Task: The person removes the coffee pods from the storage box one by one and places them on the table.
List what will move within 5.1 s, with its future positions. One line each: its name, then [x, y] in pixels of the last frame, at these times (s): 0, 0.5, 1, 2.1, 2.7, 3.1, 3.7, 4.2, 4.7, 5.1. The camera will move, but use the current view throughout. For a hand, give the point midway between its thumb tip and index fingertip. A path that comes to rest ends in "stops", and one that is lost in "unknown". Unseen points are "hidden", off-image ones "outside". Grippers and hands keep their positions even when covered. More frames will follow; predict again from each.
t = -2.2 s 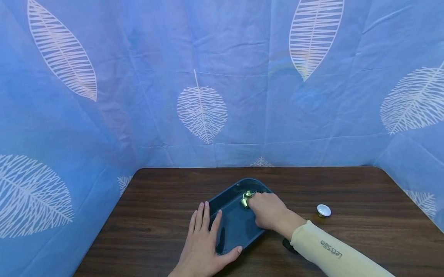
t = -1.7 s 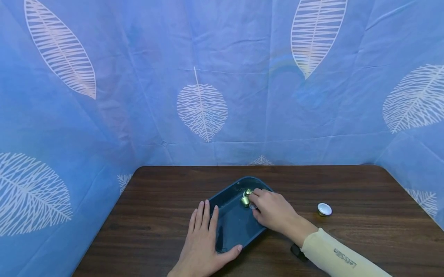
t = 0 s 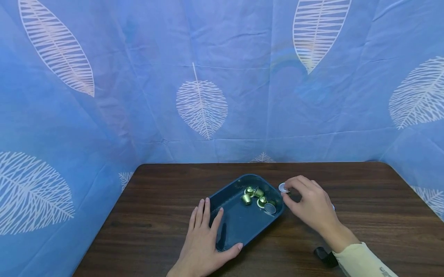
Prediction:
green coffee pod with silver foil lid: [284, 189] [297, 190] [295, 193] [295, 203] [298, 206] [298, 206] [300, 208] stops
right hand: [289, 193] [301, 192] [299, 196] [301, 207] [304, 212] [305, 213] [304, 216] [303, 214] stops

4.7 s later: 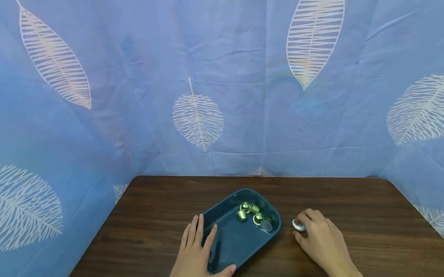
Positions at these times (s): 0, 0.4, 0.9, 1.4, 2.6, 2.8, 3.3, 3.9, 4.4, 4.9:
right hand: [300, 230] [301, 230] [300, 230] [301, 229] [276, 221] [266, 221] [256, 219] [252, 220] [257, 225] [260, 222]

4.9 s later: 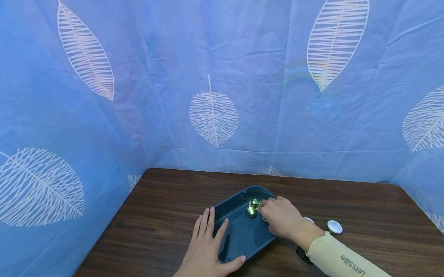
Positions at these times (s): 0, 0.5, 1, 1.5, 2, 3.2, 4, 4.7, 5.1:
right hand: [270, 218] [271, 220] [267, 222] [267, 220] [264, 216] stops

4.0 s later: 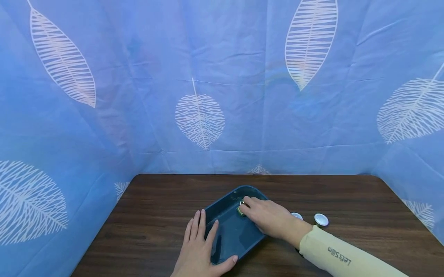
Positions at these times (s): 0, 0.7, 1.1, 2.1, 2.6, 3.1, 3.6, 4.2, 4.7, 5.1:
green coffee pod with silver foil lid: hidden hidden hidden [251, 213] [251, 211] [265, 190] [275, 187] [283, 187] [284, 195] [288, 197]
right hand: [250, 214] [253, 214] [252, 215] [253, 216] [254, 214] [267, 194] [278, 193] [287, 192] [287, 199] [291, 202]

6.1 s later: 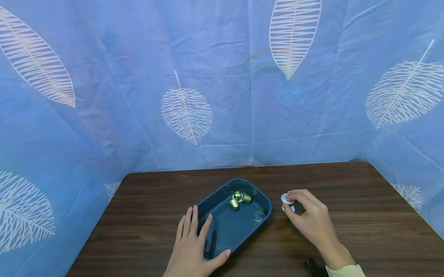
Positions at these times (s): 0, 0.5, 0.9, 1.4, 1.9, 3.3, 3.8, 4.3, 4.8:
green coffee pod with silver foil lid: [287, 199] [302, 204] [306, 209] [305, 217] [310, 220] [319, 225] stops
right hand: [291, 203] [305, 208] [310, 213] [309, 219] [313, 223] [323, 230] stops

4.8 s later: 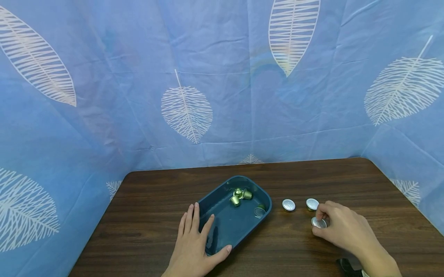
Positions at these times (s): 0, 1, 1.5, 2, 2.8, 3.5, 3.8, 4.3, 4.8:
right hand: [320, 226] [296, 217] [274, 212] [253, 201] [236, 191] [229, 187] [227, 188] [223, 196] [227, 193]

